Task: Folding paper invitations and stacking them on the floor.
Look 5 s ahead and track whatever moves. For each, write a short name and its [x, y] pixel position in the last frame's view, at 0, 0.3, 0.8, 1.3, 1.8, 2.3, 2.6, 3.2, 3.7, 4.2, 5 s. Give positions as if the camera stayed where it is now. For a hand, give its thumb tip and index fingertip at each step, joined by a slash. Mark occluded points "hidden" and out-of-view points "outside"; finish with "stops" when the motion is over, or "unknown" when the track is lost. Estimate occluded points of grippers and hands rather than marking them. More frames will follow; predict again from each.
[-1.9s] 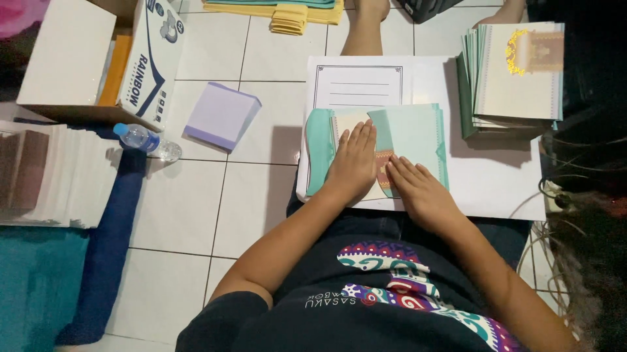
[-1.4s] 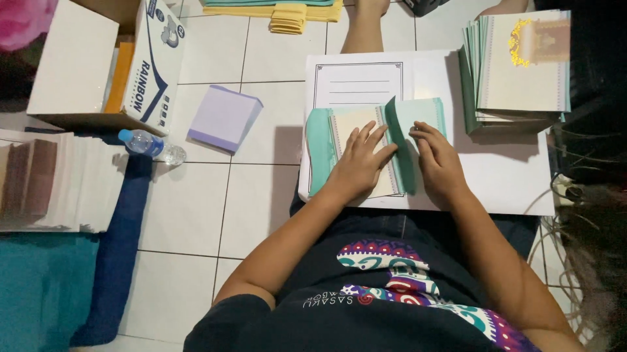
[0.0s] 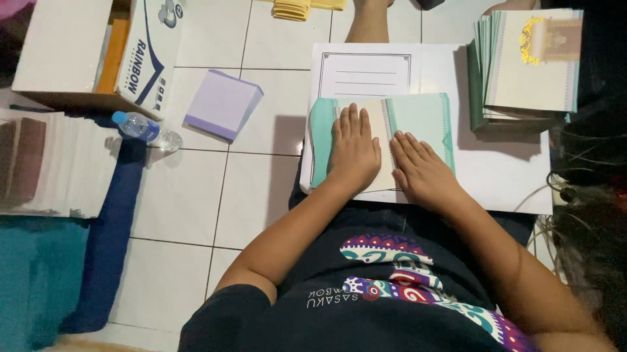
teal and cream paper invitation: [366, 145] [370, 141] [368, 143] [392, 142] [531, 62] stops
teal and cream paper invitation: [421, 117] [421, 117] [421, 117] [421, 117] [421, 117] [421, 117] [421, 117] [391, 138] [377, 136] [366, 136] [340, 141]
left hand: [375, 137]/[364, 110] [374, 138]/[364, 109] [378, 202]/[381, 142] [375, 168]/[395, 162] [399, 168]/[405, 142] [394, 158]/[391, 131] [393, 156]/[390, 131] [396, 154]/[392, 135] [384, 138]/[390, 145] [348, 130]/[337, 93] [364, 136]/[366, 111]
right hand: [393, 168]/[393, 138] [384, 132]/[385, 104] [408, 164]/[409, 131] [416, 180]/[409, 153] [560, 75]/[582, 48] [462, 142]/[473, 132] [431, 159]/[453, 143] [429, 157]/[440, 124] [400, 182]/[393, 143] [388, 171]/[382, 146] [374, 142]/[380, 114]

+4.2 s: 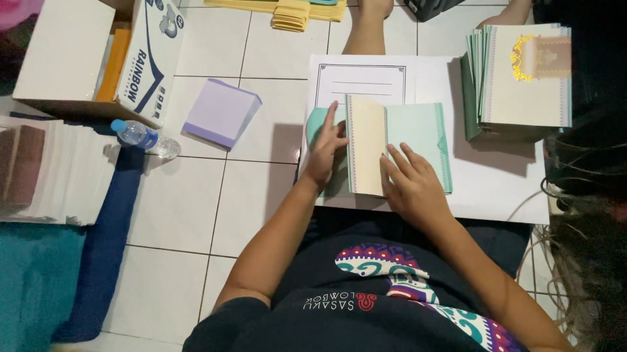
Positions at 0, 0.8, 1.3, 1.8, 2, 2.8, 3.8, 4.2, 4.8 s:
teal and cream paper invitation: [362, 147] [333, 151] [352, 150] [369, 152] [373, 153] [427, 146] [369, 156] [364, 161] [371, 154]
left hand: [346, 139]/[335, 102] [362, 144]/[364, 120] [363, 144]/[365, 120] [364, 143]/[351, 116] [362, 142]/[349, 116] [368, 117]/[369, 114] [384, 157]/[388, 132] [385, 156]/[386, 129] [380, 153]/[384, 126]
right hand: [385, 180]/[380, 155] [371, 151]/[378, 123] [372, 139]/[378, 113] [376, 164]/[379, 135] [378, 144]/[383, 116] [452, 142]/[441, 122] [400, 144]/[390, 117] [404, 181]/[400, 151] [398, 169]/[394, 142]

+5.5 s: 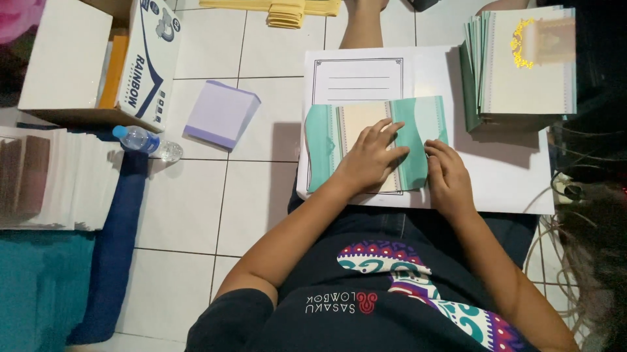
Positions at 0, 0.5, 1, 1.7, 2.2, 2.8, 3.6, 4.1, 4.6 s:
teal and cream paper invitation: [378, 147] [378, 147] [370, 146] [362, 151] [363, 150] [367, 152] [379, 163] [524, 53] [515, 71]
left hand: [397, 159]/[406, 148] [401, 161]/[406, 154] [394, 153]/[396, 149] [377, 148]/[378, 121] [376, 141]/[368, 114] [380, 157]/[389, 133] [405, 189]/[419, 175] [389, 173]/[390, 136] [386, 169]/[385, 139]
right hand: [431, 159]/[422, 150] [443, 157]/[441, 138] [424, 167]/[417, 148] [383, 147]/[382, 121] [384, 147]/[387, 118] [397, 173]/[401, 143] [422, 172]/[411, 145] [560, 72]/[568, 58] [441, 162]/[459, 148]

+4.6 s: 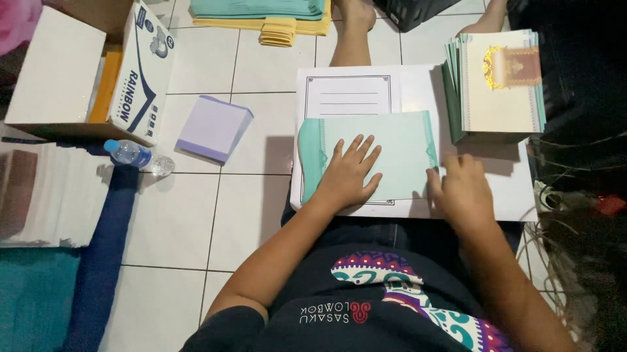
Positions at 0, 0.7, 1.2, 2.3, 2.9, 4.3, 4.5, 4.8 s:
teal and cream paper invitation: [369, 157] [365, 154] [359, 153] [344, 155] [345, 157] [339, 159] [326, 171] [327, 175]
left hand: [381, 176]/[379, 147] [379, 165]/[374, 159] [363, 148]/[352, 172] [360, 158]/[362, 133] [359, 157]/[358, 131] [358, 168]/[372, 143] [358, 189]/[366, 146] [344, 195]/[346, 144]
right hand: [433, 168]/[450, 155] [390, 192]/[378, 157] [385, 191]/[371, 161] [367, 157]/[365, 132] [366, 144]/[368, 118] [388, 185]/[378, 160] [389, 186]/[379, 164] [399, 178]/[389, 160]

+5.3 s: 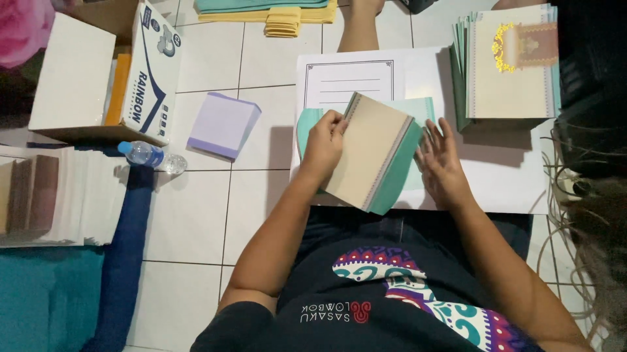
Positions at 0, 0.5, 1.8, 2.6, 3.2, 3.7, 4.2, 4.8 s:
teal and cream paper invitation: [370, 153] [381, 155] [387, 159] [378, 155] stops
left hand: [343, 121]/[344, 123] [317, 126]/[294, 117] [400, 156]/[401, 134] [386, 150]/[388, 123] [382, 149]/[385, 124] [378, 147]/[383, 122] [378, 149]/[384, 123] [375, 145]/[384, 145]
right hand: [428, 156]/[439, 121] [410, 161]/[423, 134] [416, 160]/[424, 141] [401, 175]/[399, 146] [395, 177]/[400, 145] [391, 154]/[399, 125] [391, 154]/[398, 125] [385, 194]/[403, 137]

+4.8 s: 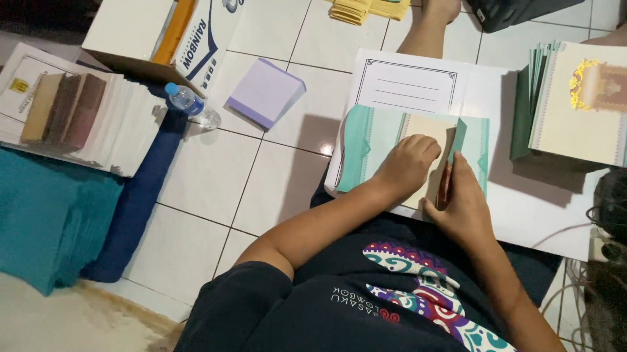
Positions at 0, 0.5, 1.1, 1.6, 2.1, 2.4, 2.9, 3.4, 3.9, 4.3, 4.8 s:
teal and cream paper invitation: [427, 164] [432, 163] [420, 163] [424, 163] [422, 164] [421, 164] [424, 168] [431, 169] [540, 111] [584, 102] [596, 99]
left hand: [427, 152]/[437, 155] [443, 186]/[456, 176] [440, 173]/[450, 157] [433, 156]/[439, 127] [427, 150]/[431, 123] [427, 150]/[431, 124] [432, 169]/[437, 140] [400, 205]/[418, 189] [437, 150]/[433, 108] [435, 179]/[438, 147] [427, 168]/[428, 145]
right hand: [423, 203]/[459, 151] [471, 186]/[489, 160] [446, 190]/[445, 176] [436, 171]/[451, 143] [440, 162]/[456, 135] [435, 169]/[452, 140] [430, 183]/[450, 156] [444, 185]/[448, 159] [556, 155]/[562, 141] [599, 125]/outside [473, 186]/[495, 169]

